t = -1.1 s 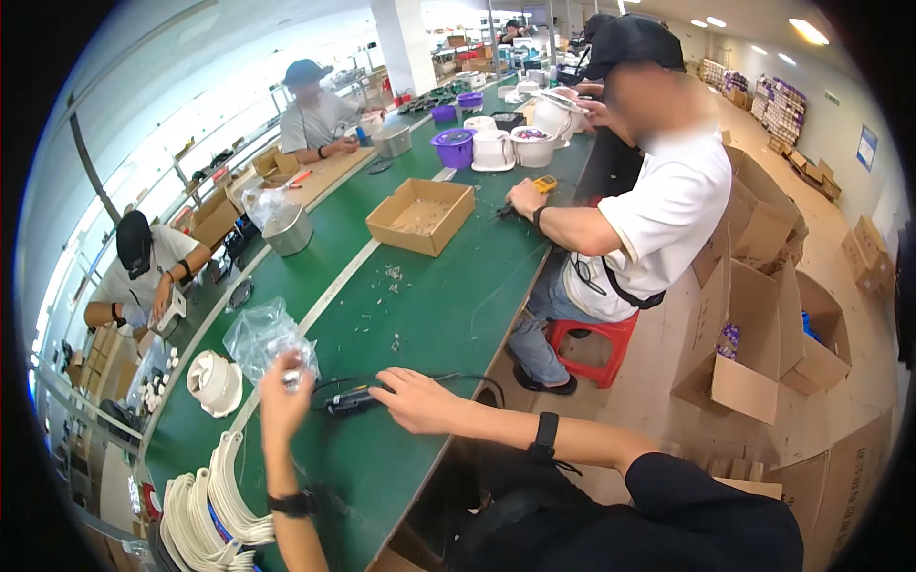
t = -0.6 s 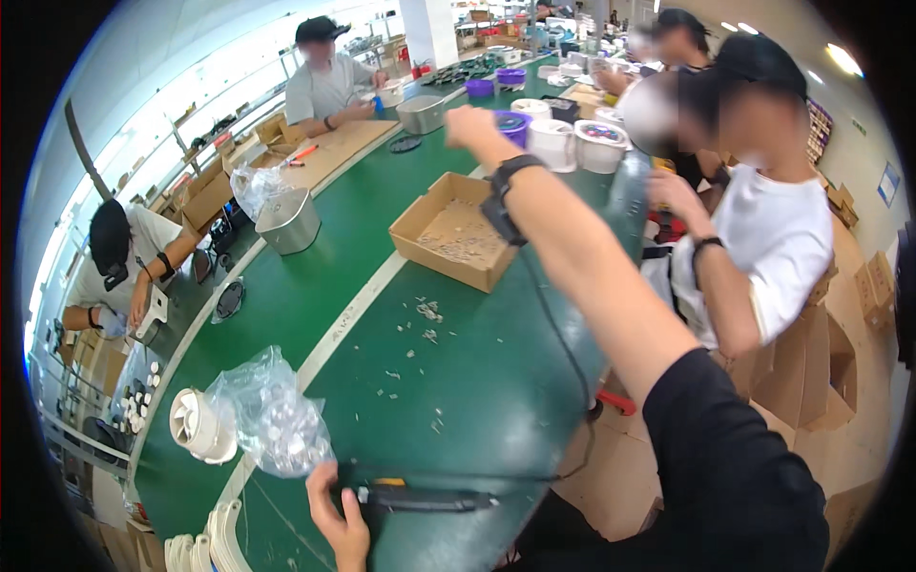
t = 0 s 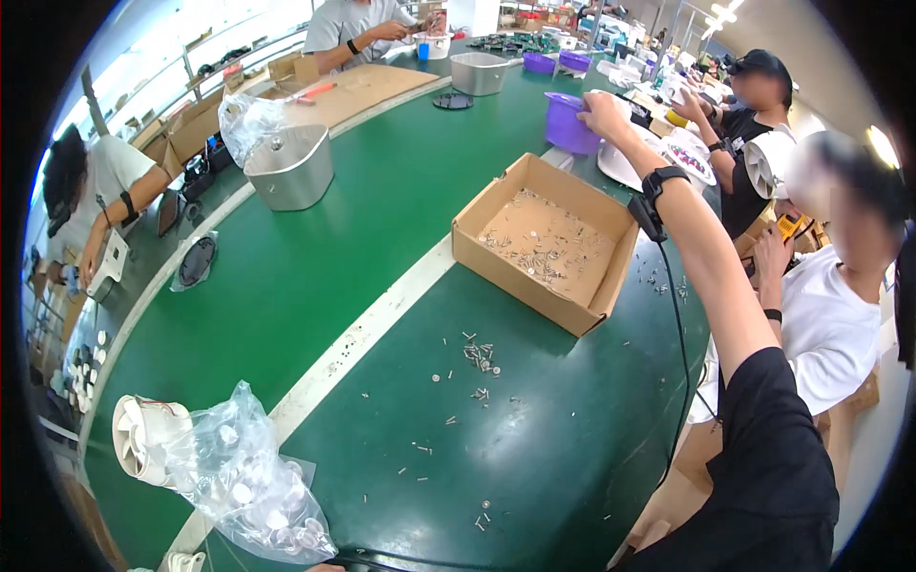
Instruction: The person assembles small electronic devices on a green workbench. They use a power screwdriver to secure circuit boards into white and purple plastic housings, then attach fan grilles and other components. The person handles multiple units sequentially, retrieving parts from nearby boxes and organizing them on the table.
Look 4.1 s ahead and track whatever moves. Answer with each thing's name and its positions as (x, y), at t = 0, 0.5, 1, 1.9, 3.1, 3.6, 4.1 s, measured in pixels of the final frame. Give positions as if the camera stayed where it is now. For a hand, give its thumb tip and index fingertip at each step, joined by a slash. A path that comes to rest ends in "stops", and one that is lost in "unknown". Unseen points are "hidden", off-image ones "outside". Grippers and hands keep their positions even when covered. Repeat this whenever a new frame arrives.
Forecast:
purple plastic housing with circuit board: (572, 123) (553, 55) outside outside outside stops
black power screwdriver: outside outside outside (671, 527) outside outside outside
left hand: outside outside/(309, 567) outside outside outside stops
right hand: (580, 113)/(585, 105) (614, 43)/(599, 27) outside (689, 554)/(626, 544) unknown

